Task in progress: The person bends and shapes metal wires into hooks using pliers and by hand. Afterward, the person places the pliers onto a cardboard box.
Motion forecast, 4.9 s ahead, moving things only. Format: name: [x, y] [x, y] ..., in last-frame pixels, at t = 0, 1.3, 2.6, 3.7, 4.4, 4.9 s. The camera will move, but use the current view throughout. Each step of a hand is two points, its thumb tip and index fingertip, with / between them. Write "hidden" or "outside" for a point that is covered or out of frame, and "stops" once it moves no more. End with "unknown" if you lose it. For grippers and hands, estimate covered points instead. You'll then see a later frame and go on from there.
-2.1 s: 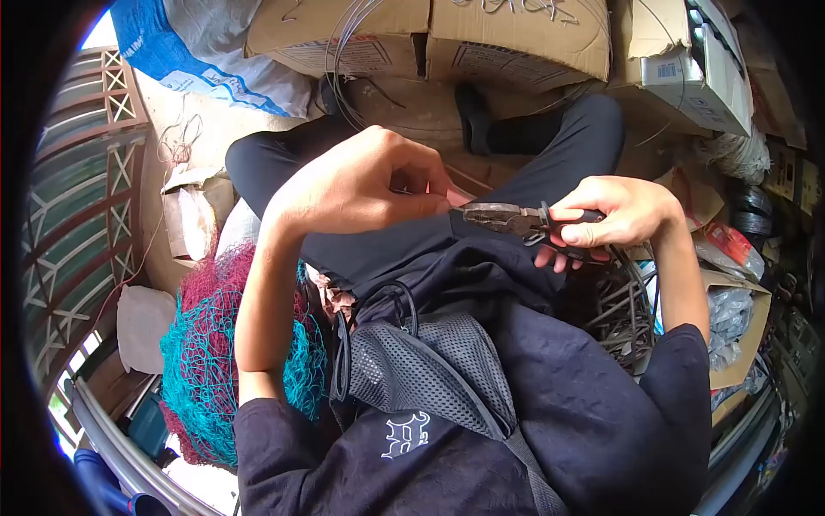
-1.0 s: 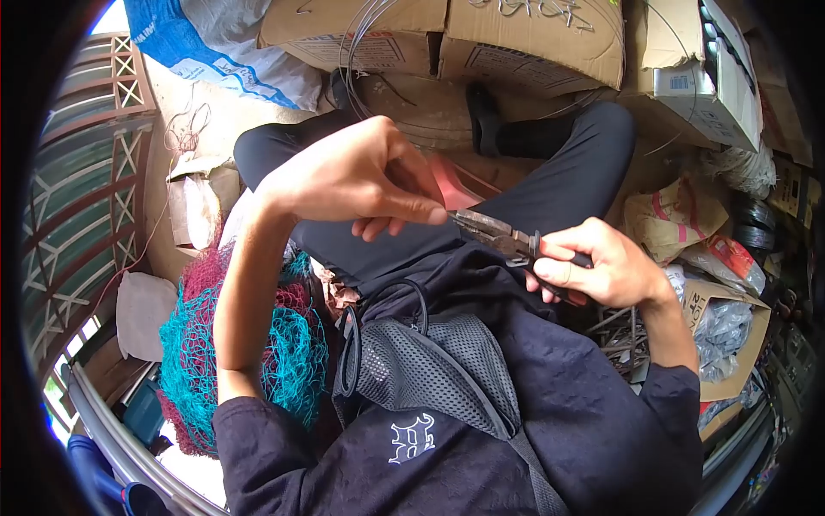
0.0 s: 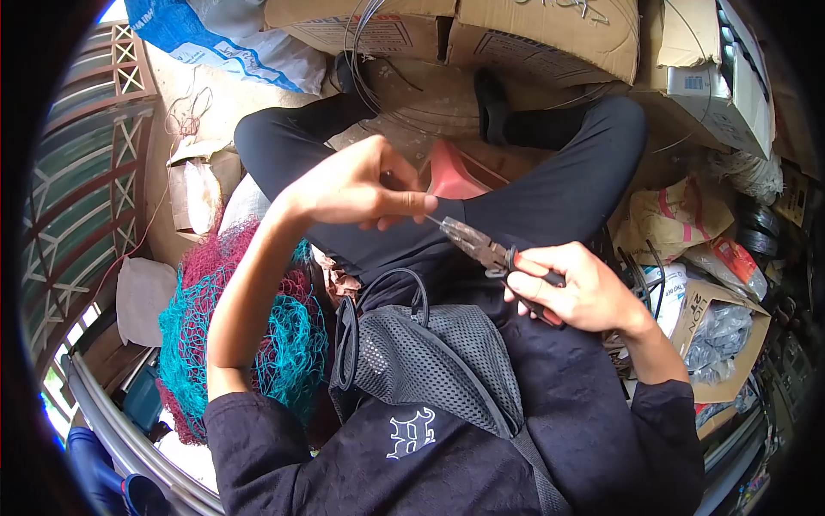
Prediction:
pliers with red and black handles: [503, 261] [527, 263] [547, 224] [540, 231] stops
short wire hook: [427, 215] [457, 226] [450, 165] [437, 167] [435, 170] [438, 158]
left hand: [441, 207]/[410, 219] [457, 226]/[416, 216] [450, 181]/[436, 153] [455, 190]/[426, 171] [457, 201]/[423, 175] [452, 175]/[423, 151]
right hand: [513, 281]/[520, 299] [539, 287]/[546, 293] [555, 246]/[555, 266] [558, 232]/[556, 269] [553, 242]/[552, 275] [558, 231]/[550, 269]

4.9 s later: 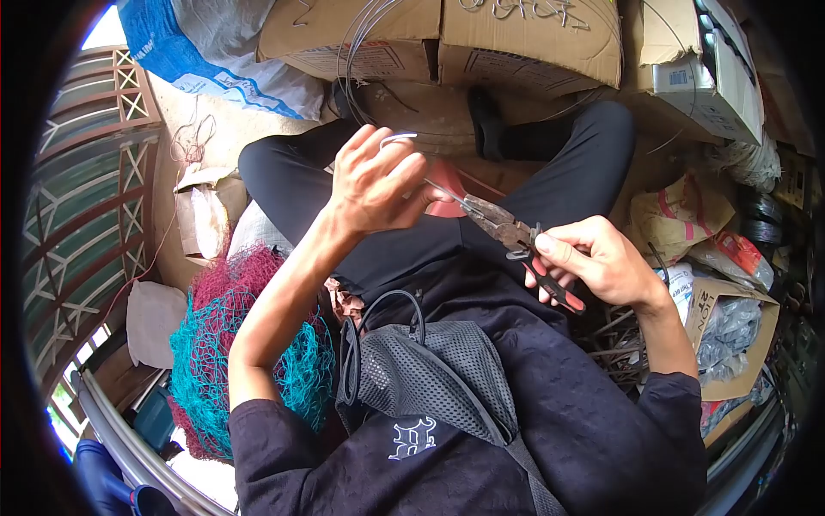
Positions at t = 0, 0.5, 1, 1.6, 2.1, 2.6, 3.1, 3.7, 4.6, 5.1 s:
pliers with red and black handles: [523, 241] [503, 190] [523, 189] [529, 190] [529, 207] [511, 211] [481, 186] [496, 205] [504, 214] [517, 221]
short wire hook: [424, 179] [418, 135] [449, 134] [459, 128] [438, 173] [444, 168] [435, 138] [419, 131] [444, 166] [452, 203]
left hand: [440, 194]/[410, 173] [448, 125]/[417, 162] [446, 162]/[441, 120] [453, 182]/[447, 129] [396, 93]/[497, 114] [392, 112]/[482, 140] [379, 94]/[465, 99] [411, 113]/[443, 94] [435, 144]/[465, 132] [475, 146]/[473, 172]
right hand: [541, 239]/[538, 277] [523, 197]/[509, 227] [551, 196]/[521, 227] [556, 194]/[528, 226] [555, 206]/[535, 246] [539, 211]/[510, 243] [504, 204]/[471, 217] [522, 223]/[486, 212] [536, 224]/[501, 232] [541, 232]/[528, 257]

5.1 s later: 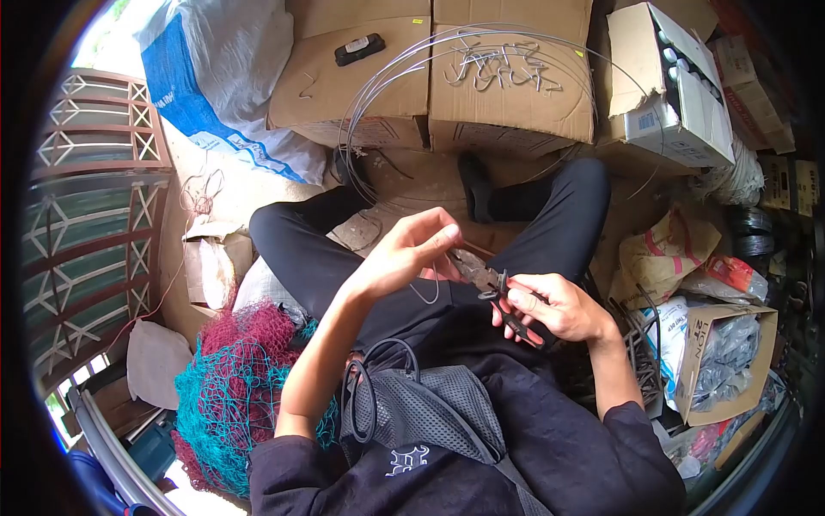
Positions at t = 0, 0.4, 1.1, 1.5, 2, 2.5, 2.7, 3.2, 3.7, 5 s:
pliers with red and black handles: [491, 283] [487, 265] [488, 261] [493, 253] [484, 258] [503, 232] [510, 231] [513, 232] [493, 244] [491, 251]
short wire hook: [434, 271] [441, 228] [395, 233] [417, 225] [399, 218] [420, 218] [424, 220] [458, 91] [451, 73] [451, 73]
coil of metal wire: [419, 50] [419, 50] [419, 50] [419, 50] [419, 50] [419, 50] [419, 50] [419, 50] [402, 64] [371, 99]
left hand: [453, 221]/[454, 243] [436, 212]/[450, 232] [377, 211]/[405, 220] [381, 190]/[439, 209] [347, 188]/[416, 188] [400, 203]/[424, 202] [412, 215]/[426, 215] [461, 89]/[461, 92] [372, 167]/[369, 160] [378, 144]/[397, 144]
right hand: [511, 290]/[503, 312] [508, 274]/[488, 287] [508, 264]/[482, 277] [511, 256]/[486, 263] [502, 260]/[476, 266] [501, 245]/[492, 235] [508, 244]/[498, 233] [509, 247]/[501, 234] [502, 277]/[496, 272] [493, 299]/[470, 270]

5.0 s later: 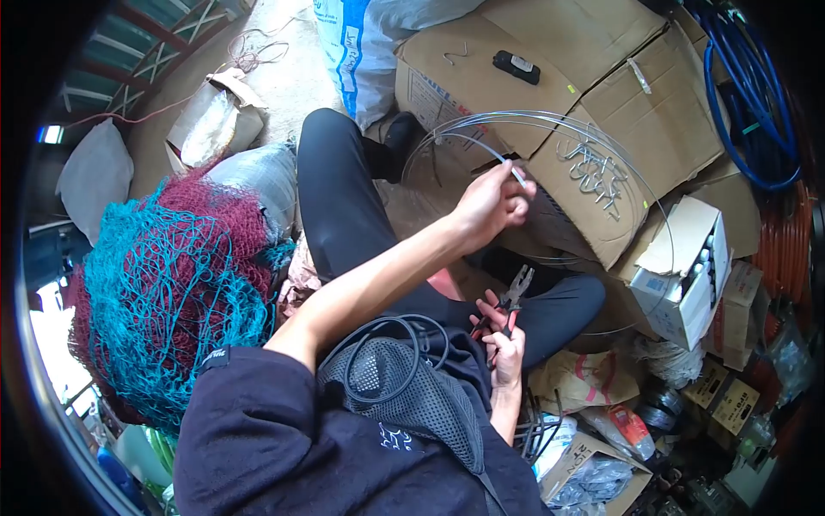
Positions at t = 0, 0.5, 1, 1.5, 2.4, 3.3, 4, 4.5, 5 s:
pliers with red and black handles: [511, 303] [459, 237] [470, 244] [453, 213] [461, 191] [461, 180] [475, 168] [485, 166] [468, 149]
coil of metal wire: [509, 117] [517, 130] [538, 129] [536, 131] [516, 134] [521, 134] [523, 131] [521, 111] [515, 109]
left hand: [509, 163]/[521, 176] [441, 197]/[434, 177] [488, 194]/[492, 180] [538, 229]/[524, 205] [536, 235]/[521, 210] [540, 235]/[530, 203] [470, 180]/[472, 181] [479, 175]/[491, 180] [459, 146]/[480, 155]
right hand: [489, 341]/[482, 305] [459, 278]/[451, 253] [463, 285]/[461, 253] [490, 229]/[442, 209] [487, 206]/[453, 187] [484, 196]/[458, 184] [464, 184]/[451, 168] [482, 177]/[479, 170] [560, 123]/[551, 121]

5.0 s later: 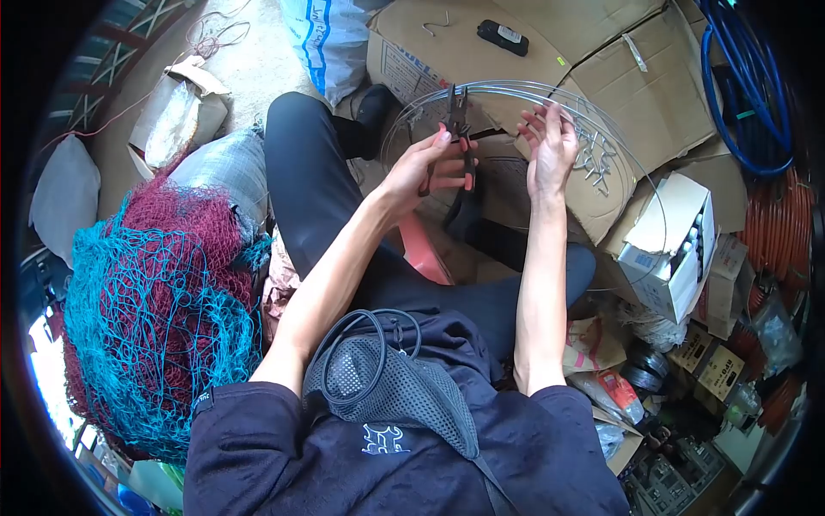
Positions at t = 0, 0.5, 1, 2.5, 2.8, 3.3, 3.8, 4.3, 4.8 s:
left hand: [447, 129]/[468, 136] [456, 142]/[473, 149] [452, 138]/[468, 149] [466, 157]/[471, 162] [467, 156]/[476, 155] [462, 151]/[478, 151] [459, 142]/[481, 147] [459, 149]/[469, 148] [458, 184]/[478, 148]
right hand: [558, 105]/[546, 100] [561, 127]/[543, 122] [552, 147]/[536, 140] [583, 170]/[543, 143] [580, 165]/[541, 141] [582, 162]/[541, 139] [583, 158]/[541, 137] [585, 162]/[543, 138] [588, 164]/[547, 141]

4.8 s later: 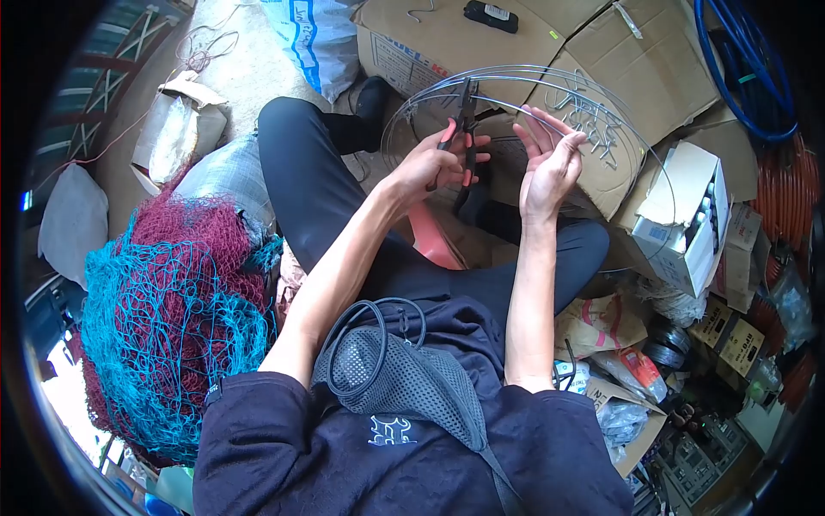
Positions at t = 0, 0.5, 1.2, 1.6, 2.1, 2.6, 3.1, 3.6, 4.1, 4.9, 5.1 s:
pliers with red and black handles: [464, 123] [461, 121] [472, 125] [477, 123] [470, 123] [465, 122] [461, 121] [461, 124] [459, 126] [465, 140] [463, 132]
coil of metal wire: [507, 74] [510, 73] [514, 73] [518, 72] [521, 71] [521, 71] [522, 71] [518, 74] [521, 74] [535, 89] [559, 84]
left hand: [458, 167]/[475, 129] [459, 160]/[476, 131] [470, 154]/[482, 131] [474, 163]/[489, 134] [470, 160]/[486, 137] [462, 160]/[478, 130] [473, 138]/[478, 139] [481, 144]/[474, 148] [475, 143]/[477, 152] [478, 179]/[474, 171] [477, 156]/[472, 159]

